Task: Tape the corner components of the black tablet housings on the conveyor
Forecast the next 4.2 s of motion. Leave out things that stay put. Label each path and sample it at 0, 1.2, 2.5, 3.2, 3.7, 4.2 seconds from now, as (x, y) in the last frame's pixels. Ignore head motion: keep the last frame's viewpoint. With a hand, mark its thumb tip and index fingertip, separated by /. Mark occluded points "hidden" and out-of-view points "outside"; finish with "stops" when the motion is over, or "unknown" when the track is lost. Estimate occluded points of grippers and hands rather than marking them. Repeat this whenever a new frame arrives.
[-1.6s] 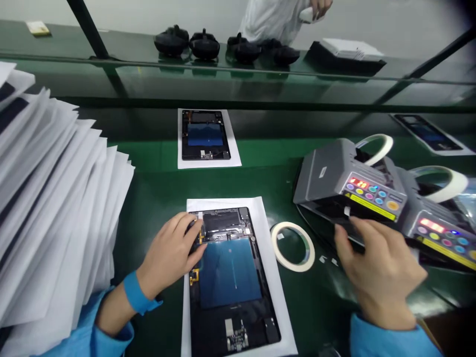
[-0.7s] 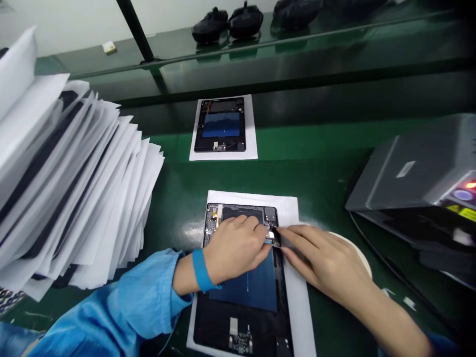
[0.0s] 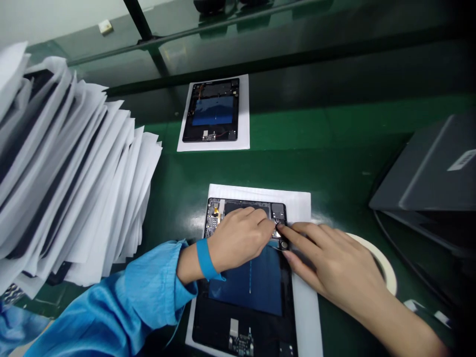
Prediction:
black tablet housing on white sheet: (213, 110) (213, 110) (213, 110) (213, 110) (144, 115) (153, 118)
left hand: (272, 230)/(265, 231) (270, 231)/(266, 233) (270, 231)/(265, 233) (254, 244)/(245, 240) (230, 243)/(220, 238) (224, 235)/(222, 234)
right hand: (286, 247)/(280, 228) (285, 226)/(284, 218) (281, 229)/(280, 227) (282, 251)/(273, 234) (157, 159)/(159, 148) (180, 156)/(181, 144)

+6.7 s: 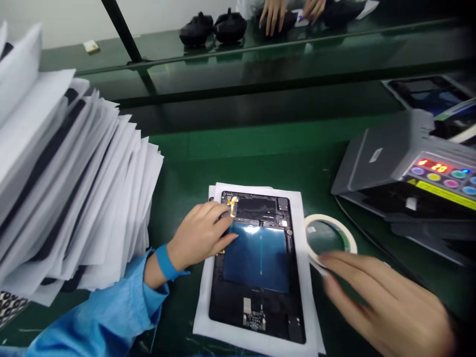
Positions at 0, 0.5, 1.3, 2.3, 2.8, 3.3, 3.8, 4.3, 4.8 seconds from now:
small piece of white tape: (315, 258) (235, 198) (231, 201) hidden hidden hidden hidden hidden hidden
small piece of white tape: (411, 203) hidden hidden (409, 201) (316, 224) (289, 222) (292, 221) (290, 215) (286, 222)
left hand: (237, 234)/(231, 223) (239, 227)/(233, 209) (237, 223)/(232, 210) (231, 215)/(237, 201) (235, 218)/(235, 208) (288, 229)/(272, 226) (294, 220)/(285, 225) (294, 222)/(286, 228) (286, 218)/(280, 222)
right hand: (311, 260)/(304, 252) (240, 199)/(239, 196) (235, 201)/(235, 200) (406, 220)/(423, 192) (331, 232)/(327, 228) (302, 232)/(296, 221) (304, 230)/(296, 218) (301, 227)/(293, 215) (294, 232)/(289, 217)

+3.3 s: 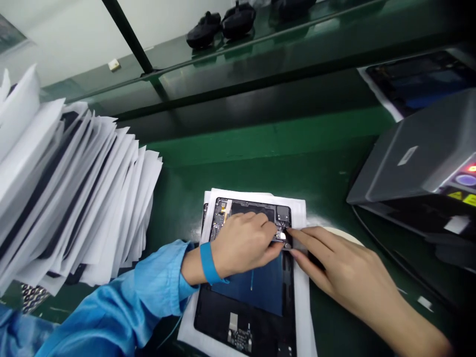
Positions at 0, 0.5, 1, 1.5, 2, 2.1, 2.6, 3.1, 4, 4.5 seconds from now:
small piece of white tape: (283, 235) (286, 233) (286, 225) (282, 233) (276, 236) (278, 235) (281, 219) (280, 221) (277, 222) hidden
left hand: (282, 242)/(266, 237) (287, 233)/(280, 237) (288, 235)/(282, 241) (280, 230)/(275, 233) stops
right hand: (295, 248)/(291, 234) (297, 245)/(292, 231) (295, 242)/(288, 227) (289, 246)/(285, 228) (287, 251)/(282, 236) (293, 246)/(286, 233) (294, 226)/(290, 219) (290, 227)/(288, 225) (289, 230)/(288, 227) (291, 238)/(286, 227)

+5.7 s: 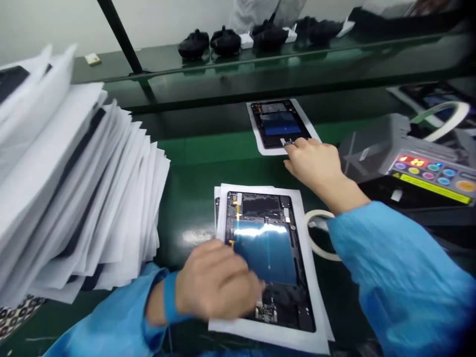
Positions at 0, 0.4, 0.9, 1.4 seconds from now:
black tablet housing on white sheet: (280, 123) (271, 132) (266, 149) (262, 258)
left hand: (250, 282)/(243, 281) (240, 255)/(231, 260) (223, 226)/(218, 233) (229, 225)/(230, 221)
right hand: (285, 160)/(291, 158) (275, 156)/(278, 157) (270, 178)/(286, 175) (278, 340)/(264, 339)

